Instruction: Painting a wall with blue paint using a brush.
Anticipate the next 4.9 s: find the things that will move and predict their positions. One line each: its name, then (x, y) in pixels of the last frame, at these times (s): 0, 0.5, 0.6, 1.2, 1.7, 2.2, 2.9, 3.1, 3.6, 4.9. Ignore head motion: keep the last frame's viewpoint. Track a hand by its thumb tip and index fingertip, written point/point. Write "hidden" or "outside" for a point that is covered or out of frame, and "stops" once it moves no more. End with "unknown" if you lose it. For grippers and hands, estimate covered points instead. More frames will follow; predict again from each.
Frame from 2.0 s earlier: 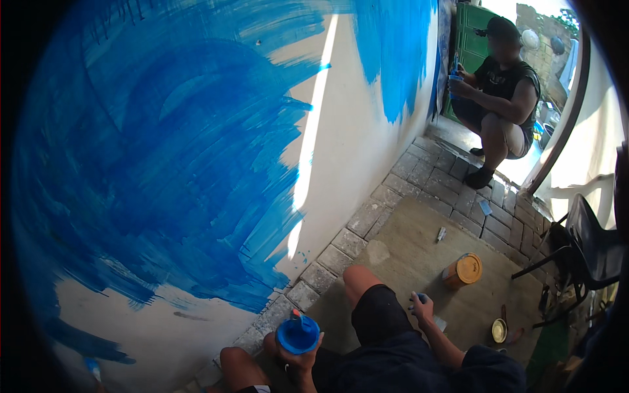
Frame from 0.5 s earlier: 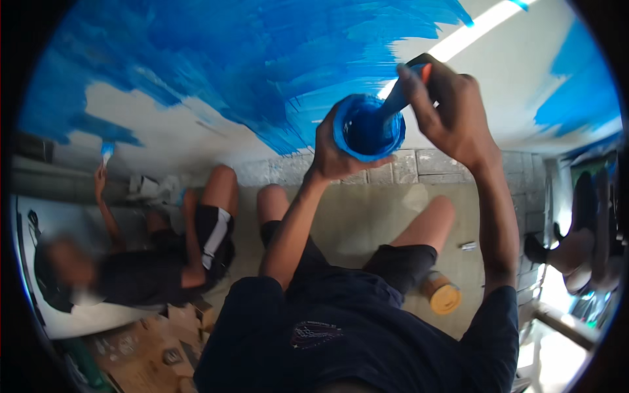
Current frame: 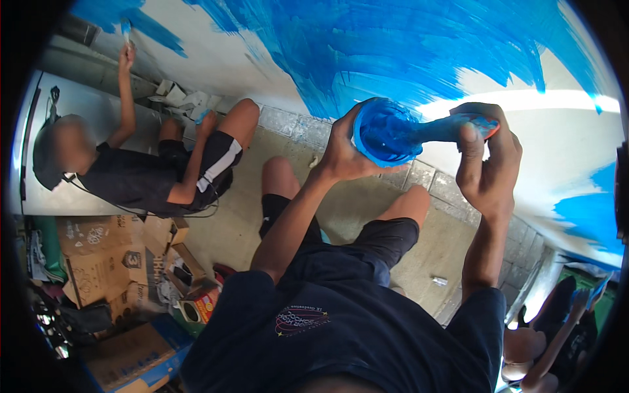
blue plastic paint cup: (386, 133) (382, 155) (379, 160) (390, 178) (397, 185) (400, 189) (385, 176) (379, 173) (377, 185) (377, 180)
wide blue-stained paintbrush: (428, 132) (427, 157) (427, 164) (417, 182) (412, 202) (426, 206) (417, 169) (413, 169) (411, 175) (428, 179)
left hand: (402, 168)/(387, 103) (391, 191)/(385, 126) (389, 197)/(386, 130) (389, 209)/(398, 150) (388, 217)/(410, 160) (391, 216)/(417, 165) (376, 211)/(399, 156) (371, 207)/(393, 153) (366, 210)/(392, 161) (379, 209)/(391, 160)
right hand: (460, 118)/(464, 112) (486, 151)/(472, 151) (487, 163)/(475, 166) (433, 196)/(448, 185) (426, 232)/(438, 216) (445, 234)/(452, 214) (434, 159)/(440, 163) (440, 150)/(436, 162) (433, 154)/(427, 169) (463, 177)/(460, 183)

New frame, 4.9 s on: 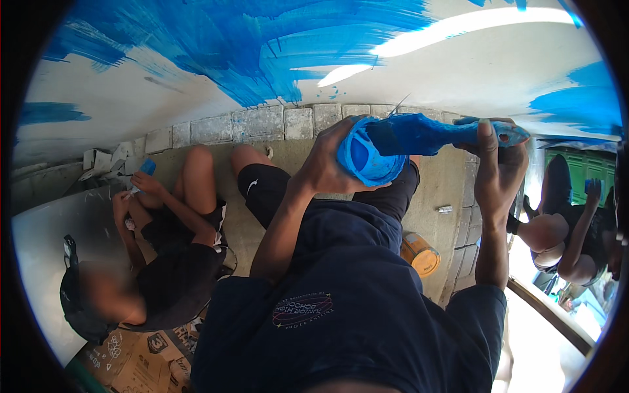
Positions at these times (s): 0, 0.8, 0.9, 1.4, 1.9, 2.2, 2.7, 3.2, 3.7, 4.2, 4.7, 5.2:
blue plastic paint cup: (371, 153) (371, 144) (369, 142) (370, 138) (367, 138) (368, 129) (350, 140) (349, 135) (332, 153) (315, 164) stops
wide blue-stained paintbrush: (437, 135) (428, 154) (428, 152) (420, 155) (423, 154) (432, 143) (417, 114) (406, 124) (405, 114) outside hidden hidden
left hand: (385, 184)/(377, 125) (388, 171)/(375, 115) (387, 174)/(373, 112) (385, 170)/(370, 110) (384, 169)/(368, 109) (387, 160)/(369, 101) (375, 160)/(344, 109) (371, 156)/(342, 111) (351, 169)/(329, 137) (333, 175)/(312, 153) (334, 178)/(315, 156) (335, 176)/(318, 154)
right hand: (482, 123)/(472, 127) (424, 191)/(459, 165) (423, 190)/(459, 165) (423, 191)/(454, 166) (440, 190)/(465, 165) (455, 179)/(472, 157) (476, 121)/(466, 118) (456, 127)/(442, 133) (457, 137)/(444, 133) (560, 67)/(548, 43) unknown

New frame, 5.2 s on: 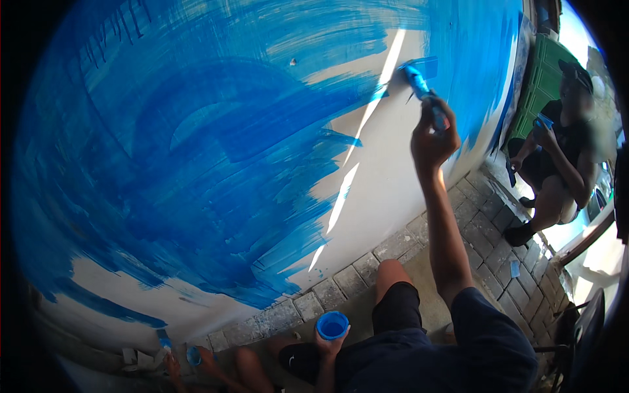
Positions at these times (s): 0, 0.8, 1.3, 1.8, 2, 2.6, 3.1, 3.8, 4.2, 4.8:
blue plastic paint cup: (332, 326) (317, 328) (319, 327) (318, 326) (316, 327) (314, 328) (316, 327) (317, 325) (319, 326) (322, 325)
wide blue-stained paintbrush: (421, 86) (448, 89) (394, 123) (487, 78) (479, 56) (399, 78) (390, 80) (484, 49) (374, 81) (496, 70)
left hand: (350, 328)/(329, 319) (334, 326)/(311, 322) (332, 327)/(310, 323) (333, 326)/(311, 322) (333, 324)/(310, 321) (330, 326)/(306, 323) (333, 325)/(311, 320) (336, 324)/(311, 319) stops
right hand: (424, 103)/(434, 99) (469, 96)/(474, 96) (402, 143)/(415, 138) (510, 79)/(510, 82) (492, 54)/(497, 57) (440, 79)/(443, 75) (392, 94)/(406, 88) (496, 50)/(501, 52) (399, 92)/(411, 84) (513, 65)/(513, 73)

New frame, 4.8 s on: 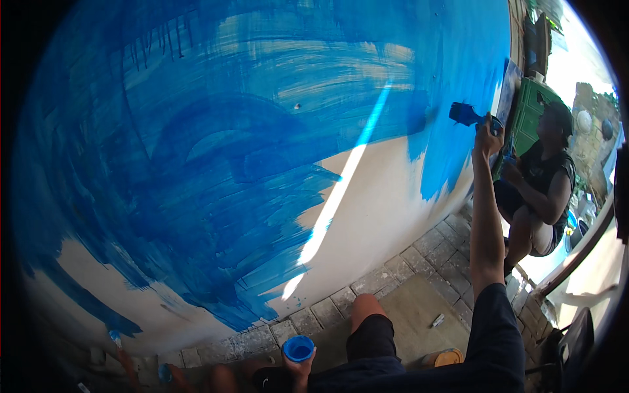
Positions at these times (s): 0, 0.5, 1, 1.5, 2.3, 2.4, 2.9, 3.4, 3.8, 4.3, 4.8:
wide blue-stained paintbrush: (472, 117) (392, 77) (244, 18) (250, 59) (434, 30) (454, 41) (266, 32) (374, 85) (397, 74) (300, 123) (418, 100)
right hand: (488, 111)/(488, 118) (401, 73)/(409, 71) (296, 12)/(302, 21) (267, 85)/(284, 102) (437, 31)/(458, 47) (444, 32)/(467, 46) (289, 20)/(319, 26) (385, 94)/(395, 100) (412, 83)/(423, 96) (332, 129)/(348, 136) (432, 106)/(440, 113)

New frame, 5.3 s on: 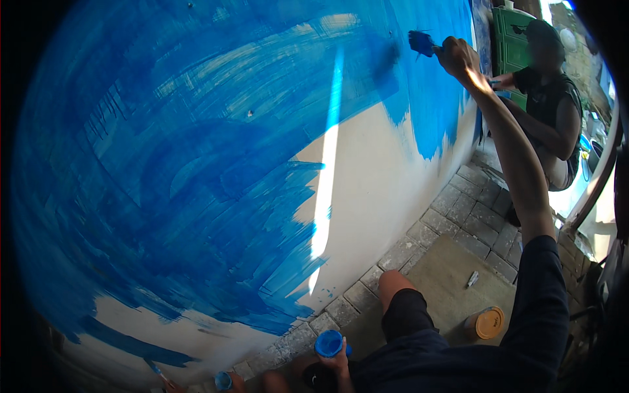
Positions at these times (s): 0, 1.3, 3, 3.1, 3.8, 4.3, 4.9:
wide blue-stained paintbrush: (427, 45) (367, 15) (378, 36) (373, 33) (325, 54) (308, 36) (271, 52)
right hand: (425, 46)/(439, 50) (383, 17)/(401, 25) (376, 50)/(371, 66) (379, 47)/(372, 63) (350, 61)/(354, 83) (330, 39)/(356, 42) (274, 46)/(297, 39)

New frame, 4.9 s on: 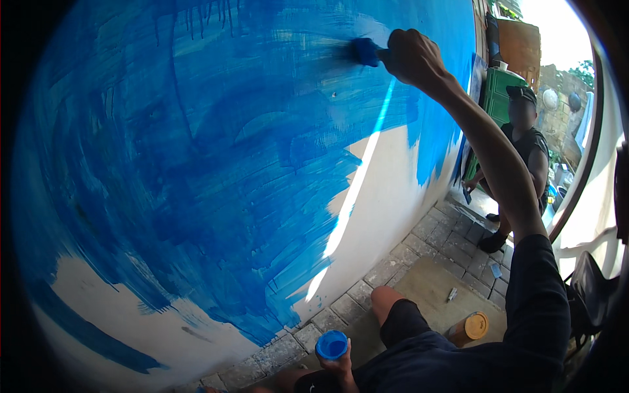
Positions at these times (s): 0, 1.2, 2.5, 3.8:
wide blue-stained paintbrush: (372, 53) (353, 60) (366, 16) (252, 27)
right hand: (379, 50)/(395, 52) (374, 59)/(382, 72) (391, 24)/(386, 38) (281, 21)/(299, 35)

